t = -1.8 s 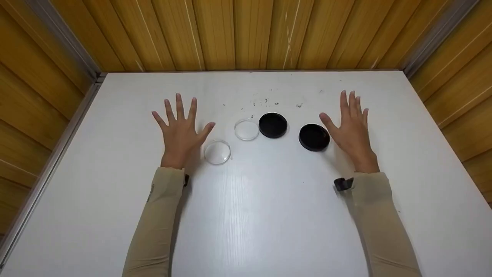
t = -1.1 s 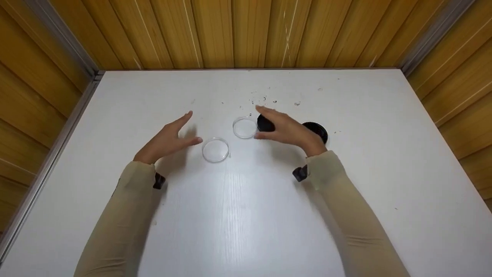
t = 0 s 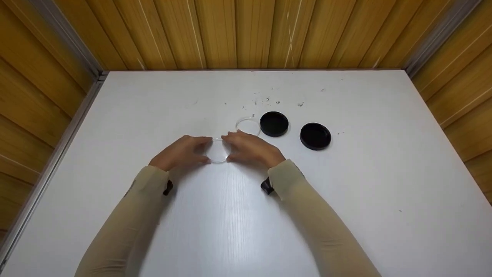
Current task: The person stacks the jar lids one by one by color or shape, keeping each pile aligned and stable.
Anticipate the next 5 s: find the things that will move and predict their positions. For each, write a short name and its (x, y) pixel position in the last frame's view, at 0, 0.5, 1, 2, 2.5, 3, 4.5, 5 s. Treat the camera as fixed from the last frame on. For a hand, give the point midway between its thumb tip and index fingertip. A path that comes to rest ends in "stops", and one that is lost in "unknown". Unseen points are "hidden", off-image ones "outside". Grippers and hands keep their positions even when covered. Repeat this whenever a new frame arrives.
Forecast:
clear round plastic lid: (218, 150) (219, 150) (226, 152) (245, 160) stops
left hand: (215, 154) (217, 153) (223, 154) (243, 166) (243, 166) (239, 151) (246, 130) (246, 131)
right hand: (228, 154) (231, 151) (237, 152) (256, 165) (256, 164) (259, 156) (257, 129) (256, 129)

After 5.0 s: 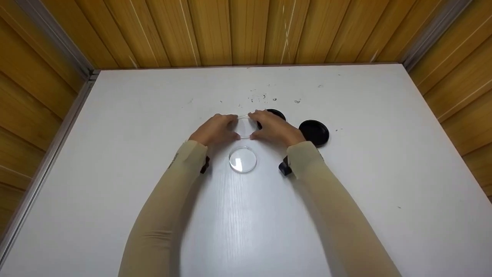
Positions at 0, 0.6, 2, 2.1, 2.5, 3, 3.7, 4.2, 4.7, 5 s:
clear round plastic lid: (244, 127) (243, 126) (242, 139) (242, 140) (243, 147) (242, 155) (243, 157) stops
left hand: (243, 130) (240, 130) (240, 142) (240, 144) (240, 151) (241, 159) (241, 161) (240, 162) (238, 162) (241, 156)
right hand: (253, 127) (252, 127) (252, 140) (252, 142) (252, 149) (252, 157) stops

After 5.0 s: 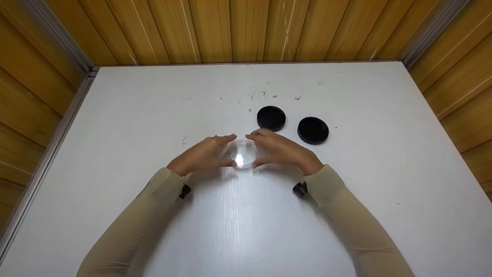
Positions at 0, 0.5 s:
left hand: (241, 152) (260, 138)
right hand: (254, 154) (274, 143)

